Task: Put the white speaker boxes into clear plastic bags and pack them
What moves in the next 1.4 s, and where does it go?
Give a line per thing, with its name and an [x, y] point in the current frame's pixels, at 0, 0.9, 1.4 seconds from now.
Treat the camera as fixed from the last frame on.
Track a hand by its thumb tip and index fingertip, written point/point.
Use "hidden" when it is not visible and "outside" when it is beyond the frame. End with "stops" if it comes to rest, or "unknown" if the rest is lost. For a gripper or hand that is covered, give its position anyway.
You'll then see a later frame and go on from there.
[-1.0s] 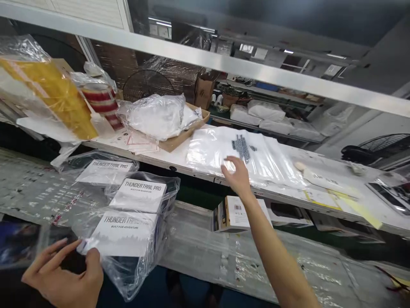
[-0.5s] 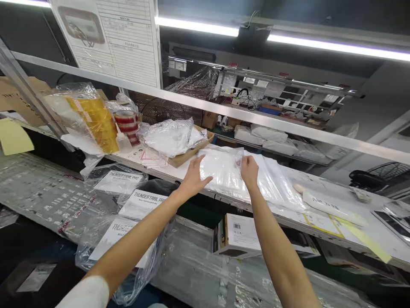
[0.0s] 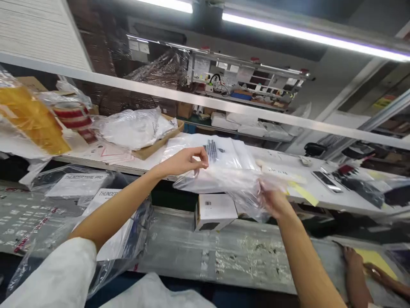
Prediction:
clear plastic bag: [231, 187] [286, 302] [285, 270]
left hand: [208, 165]/[206, 163] [257, 265]/[244, 268] [262, 230]/[251, 233]
right hand: [258, 180]/[256, 182] [288, 301]/[277, 286] [289, 250]/[287, 257]

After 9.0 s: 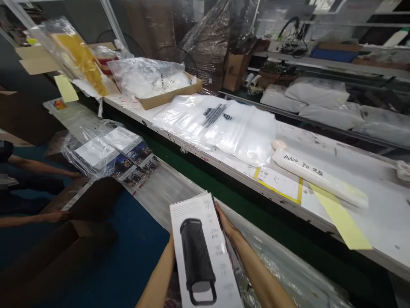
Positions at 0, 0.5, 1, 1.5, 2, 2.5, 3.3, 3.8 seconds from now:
white speaker box: hidden [183, 241] [189, 223] stops
clear plastic bag: hidden hidden hidden [185, 111] [169, 97] [165, 200] outside outside

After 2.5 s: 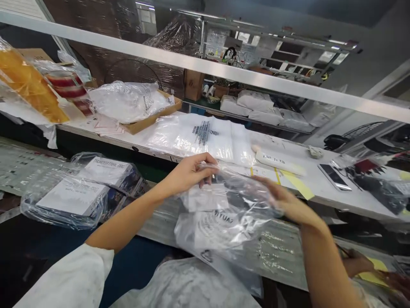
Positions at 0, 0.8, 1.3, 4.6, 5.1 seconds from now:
white speaker box: [208, 231] [208, 231] [208, 231] hidden [141, 253]
clear plastic bag: [227, 214] outside outside hidden [143, 257]
left hand: [218, 169]/[215, 171] [245, 256]/[233, 252] [222, 289]/[214, 304] unknown
right hand: [263, 196]/[260, 183] [282, 266]/[275, 271] [267, 254]/[271, 268] unknown

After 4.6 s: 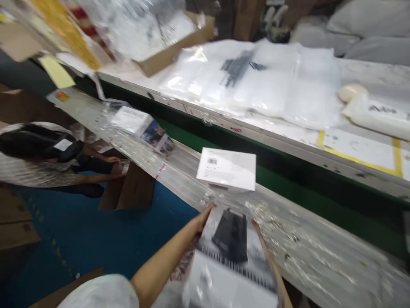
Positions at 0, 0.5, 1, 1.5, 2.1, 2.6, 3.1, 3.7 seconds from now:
white speaker box: hidden [150, 199] [124, 143] stops
clear plastic bag: hidden [152, 202] [123, 144] stops
clear plastic bag: hidden hidden hidden [208, 78] [195, 45] [198, 237] outside outside

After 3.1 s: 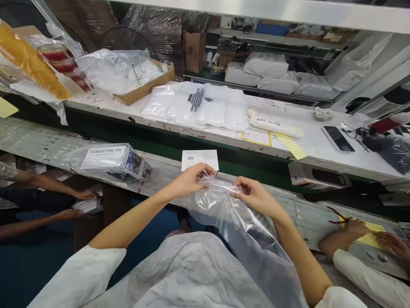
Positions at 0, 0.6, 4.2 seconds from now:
white speaker box: [200, 162] [200, 162] [165, 187]
clear plastic bag: [240, 231] [242, 209] [165, 190]
left hand: [210, 186]/[214, 176] [197, 179]/[193, 189] [146, 171]/[143, 166]
right hand: [226, 191]/[233, 194] [230, 164]/[228, 170] [173, 165]/[178, 164]

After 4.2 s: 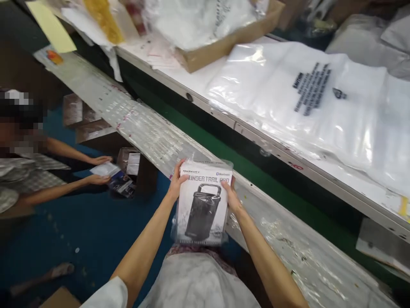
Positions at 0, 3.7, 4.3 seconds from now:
white speaker box: hidden [295, 262] [275, 211]
left hand: [186, 174]/[183, 161] [301, 234]/[284, 220] [244, 201]/[248, 196]

